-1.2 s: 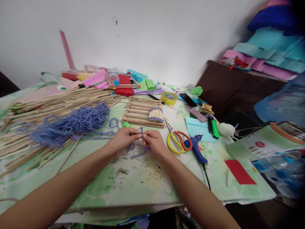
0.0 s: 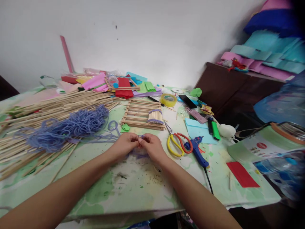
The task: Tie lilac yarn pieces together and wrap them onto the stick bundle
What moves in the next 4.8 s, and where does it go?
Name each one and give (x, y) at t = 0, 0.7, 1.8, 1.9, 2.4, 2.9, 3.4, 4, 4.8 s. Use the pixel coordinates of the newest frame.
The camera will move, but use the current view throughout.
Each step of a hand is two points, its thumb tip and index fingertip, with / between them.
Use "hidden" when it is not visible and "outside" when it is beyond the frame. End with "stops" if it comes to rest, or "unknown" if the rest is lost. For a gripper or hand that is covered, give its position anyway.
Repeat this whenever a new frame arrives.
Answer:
lilac yarn strands: (141, 139) (142, 141) (149, 145) (148, 144) (141, 139) (142, 140) (137, 137) (142, 141) (141, 140)
left hand: (142, 144)/(140, 148) (142, 143)/(140, 147) (148, 155)/(145, 158) (146, 144)/(144, 147) (144, 137)/(143, 137) (141, 140)/(142, 142) (138, 131)/(137, 136) (142, 139)/(141, 142) (141, 139)/(138, 144)
right hand: (140, 139)/(141, 144) (143, 135)/(145, 144) (150, 132)/(151, 136) (148, 132)/(150, 137) (141, 137)/(142, 142) (142, 138)/(141, 145) (139, 143)/(140, 148) (141, 137)/(142, 143) (142, 142)/(142, 145)

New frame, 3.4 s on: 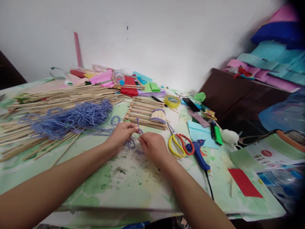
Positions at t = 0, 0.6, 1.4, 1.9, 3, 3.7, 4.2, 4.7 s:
lilac yarn strands: (139, 133) (144, 138) (143, 137) (146, 137) (144, 136) (138, 133) (141, 134) (144, 135)
left hand: (141, 127)/(140, 132) (144, 135)/(143, 139) (143, 135)/(140, 140) (143, 134)/(141, 137) (145, 134)/(143, 137) (141, 127)/(139, 131) (144, 130)/(140, 134) (144, 136)/(143, 139)
right hand: (141, 139)/(142, 144) (144, 134)/(144, 139) (144, 138)/(143, 141) (149, 134)/(148, 137) (144, 134)/(145, 138) (141, 139)/(139, 143) (145, 132)/(145, 133) (145, 134)/(143, 139)

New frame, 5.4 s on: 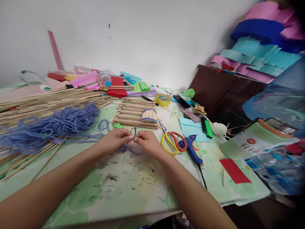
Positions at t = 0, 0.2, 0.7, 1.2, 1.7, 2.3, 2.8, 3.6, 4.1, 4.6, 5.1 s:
lilac yarn strands: (133, 138) (135, 138) (142, 142) (134, 136) (134, 136) (128, 136) (131, 134) (133, 137) (136, 136) (137, 135) (135, 134)
left hand: (134, 137)/(131, 143) (134, 136)/(132, 140) (140, 148)/(138, 151) (136, 134)/(137, 136) (134, 137)/(135, 139) (130, 128)/(129, 132) (134, 132)/(130, 137) (133, 136)/(132, 140) (133, 136)/(132, 139) (135, 140)/(133, 143) (133, 130)/(130, 140)
right hand: (135, 139)/(135, 143) (137, 138)/(137, 142) (142, 130)/(144, 134) (134, 135)/(136, 140) (135, 137)/(135, 143) (130, 145)/(130, 149) (135, 135)/(134, 139) (135, 139)/(135, 143) (140, 137)/(139, 142) (140, 134)/(137, 138) (138, 136)/(136, 141)

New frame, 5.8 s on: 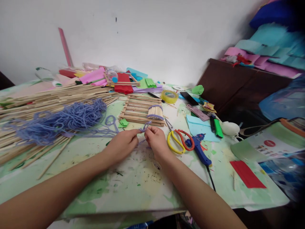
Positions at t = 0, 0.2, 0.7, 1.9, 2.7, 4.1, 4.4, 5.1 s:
lilac yarn strands: (144, 130) (143, 131) (133, 136) (140, 135) (140, 134) (143, 136) (143, 137) (140, 137)
left hand: (137, 137)/(143, 136) (137, 134)/(139, 130) (137, 126)/(138, 129) (133, 131)/(138, 130) (139, 133)/(139, 135) (142, 137)/(140, 143) (142, 139)/(140, 142) (139, 138)/(138, 140)
right hand: (146, 131)/(146, 136) (145, 131)/(145, 136) (138, 140)/(138, 143) (143, 131)/(143, 136) (140, 133)/(140, 138) (143, 130)/(144, 136) (143, 129)/(145, 136) (141, 139)/(142, 143)

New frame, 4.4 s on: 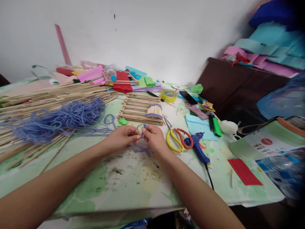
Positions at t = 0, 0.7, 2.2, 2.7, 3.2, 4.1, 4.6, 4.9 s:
lilac yarn strands: (142, 135) (139, 136) (140, 133) (135, 132) (138, 132) (140, 135) (138, 134) (141, 133)
left hand: (141, 137)/(139, 141) (138, 137)/(137, 139) (139, 133)/(140, 134) (136, 126)/(135, 131) (140, 128)/(137, 131) (139, 134)/(136, 139) (140, 133)/(135, 140) (139, 132)/(135, 136)
right hand: (142, 128)/(144, 135) (140, 137)/(141, 142) (139, 133)/(140, 138) (139, 134)/(138, 138) (140, 130)/(139, 127) (140, 134)/(144, 140) (138, 137)/(141, 140) (145, 131)/(144, 137)

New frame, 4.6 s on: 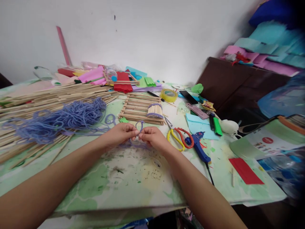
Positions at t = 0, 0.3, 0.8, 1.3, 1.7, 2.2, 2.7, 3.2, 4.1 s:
left hand: (141, 132)/(136, 139) (139, 131)/(136, 136) (138, 124)/(139, 127) (141, 132)/(141, 134) (135, 128)/(136, 131) (142, 128)/(139, 131) (139, 131)/(139, 134) (140, 131)/(139, 133) (143, 130)/(144, 130)
right hand: (139, 136)/(142, 139) (145, 131)/(145, 136) (143, 128)/(145, 132) (140, 132)/(141, 138) (141, 134)/(140, 138) (141, 129)/(143, 127) (141, 134)/(140, 137) (142, 134)/(141, 138) (141, 132)/(144, 136)

